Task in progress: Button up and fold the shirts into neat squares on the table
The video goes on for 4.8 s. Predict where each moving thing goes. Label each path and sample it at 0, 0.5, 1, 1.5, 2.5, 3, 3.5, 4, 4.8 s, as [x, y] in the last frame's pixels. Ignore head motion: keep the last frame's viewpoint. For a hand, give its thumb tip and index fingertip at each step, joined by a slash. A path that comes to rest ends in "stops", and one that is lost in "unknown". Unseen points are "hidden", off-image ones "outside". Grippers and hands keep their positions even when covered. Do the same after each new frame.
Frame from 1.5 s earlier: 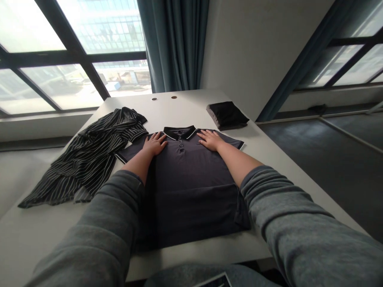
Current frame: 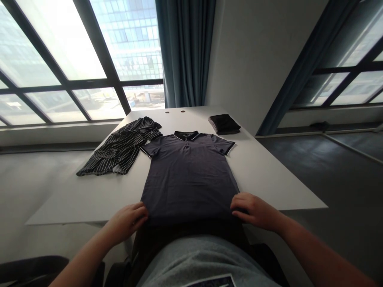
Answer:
left hand: [146, 217]/[146, 221] [166, 164]/[166, 160] [157, 141]/[155, 138] [152, 141]/[150, 139] [174, 141]/[171, 137] [173, 140]/[169, 136] [173, 138]/[172, 136] [170, 138]/[171, 138] [173, 138]/[173, 136]
right hand: [233, 209]/[232, 210] [216, 157]/[216, 151] [214, 148]/[214, 143] [215, 147]/[215, 142] [202, 140]/[205, 135] [208, 138]/[210, 135] [203, 137]/[204, 136] [176, 136]/[174, 133] [178, 133]/[177, 133]

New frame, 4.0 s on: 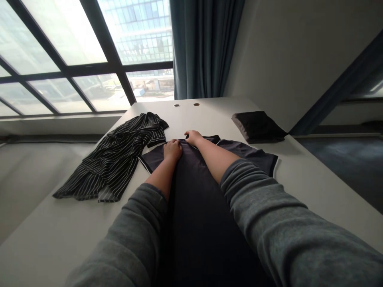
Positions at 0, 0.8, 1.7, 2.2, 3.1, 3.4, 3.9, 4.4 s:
dark polo shirt with white trim: [202, 198] [204, 196] [203, 195] [202, 195] [202, 198] [202, 199] [206, 202] [208, 204]
left hand: [179, 145]/[180, 143] [183, 144]/[183, 140] [168, 141]/[167, 143] [164, 141]/[164, 142] [156, 163]/[158, 157] [152, 163]/[155, 157] [153, 170]/[157, 165] [148, 167]/[153, 161]
right hand: [186, 140]/[184, 135] [190, 136]/[188, 135] [188, 137]/[187, 137] [189, 135]/[187, 135] [187, 133]/[188, 133] [206, 148]/[205, 146] [258, 217]/[248, 197] [264, 215]/[254, 196]

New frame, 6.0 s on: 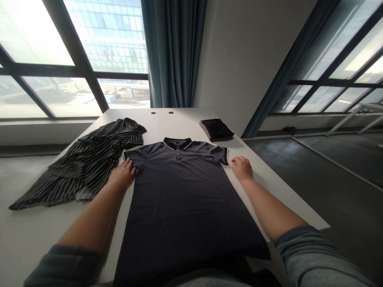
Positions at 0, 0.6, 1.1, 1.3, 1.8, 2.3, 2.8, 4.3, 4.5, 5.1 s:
left hand: [135, 168]/[132, 160] [133, 165]/[133, 161] [130, 167]/[129, 162] [130, 169]/[129, 163] [140, 160]/[137, 159] [189, 143]/[189, 140] [189, 138]/[187, 137] unknown
right hand: [234, 162]/[231, 162] [226, 153]/[223, 150] [221, 155]/[220, 149] [222, 156]/[223, 151] [211, 149]/[210, 148] [202, 142]/[201, 142] [204, 140]/[203, 140] [194, 149]/[193, 143] stops

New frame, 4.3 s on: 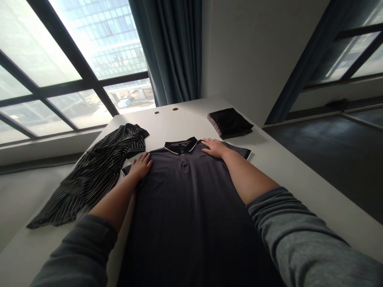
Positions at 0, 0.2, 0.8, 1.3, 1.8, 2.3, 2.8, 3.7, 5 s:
right hand: [202, 150]/[200, 142] [202, 149]/[201, 141] [201, 149]/[201, 141] [203, 146]/[204, 138] [225, 153]/[226, 144] [228, 173]/[224, 158] [239, 230]/[232, 205] [249, 182]/[246, 174] [245, 166]/[240, 166]

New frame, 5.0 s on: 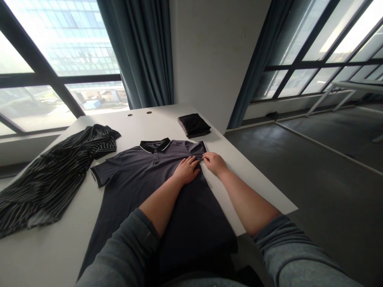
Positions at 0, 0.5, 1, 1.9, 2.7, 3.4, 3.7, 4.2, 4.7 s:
left hand: [199, 170]/[199, 161] [201, 168]/[199, 160] [200, 168]/[200, 163] [198, 169]/[200, 163] [196, 168]/[196, 158] [197, 168]/[196, 158] [191, 150]/[188, 145] [185, 146]/[183, 140] [164, 145]/[164, 139]
right hand: [204, 158]/[201, 159] [205, 153]/[203, 155] [203, 159]/[201, 158] [203, 161]/[200, 162] [200, 162]/[197, 164] [200, 158]/[200, 150] stops

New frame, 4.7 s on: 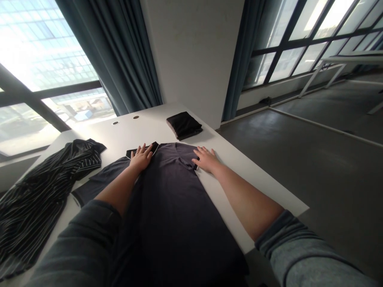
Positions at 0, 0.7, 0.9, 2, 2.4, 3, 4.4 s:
right hand: [193, 159]/[193, 150] [193, 159]/[192, 151] [192, 158]/[191, 152] [194, 152]/[202, 146] unknown

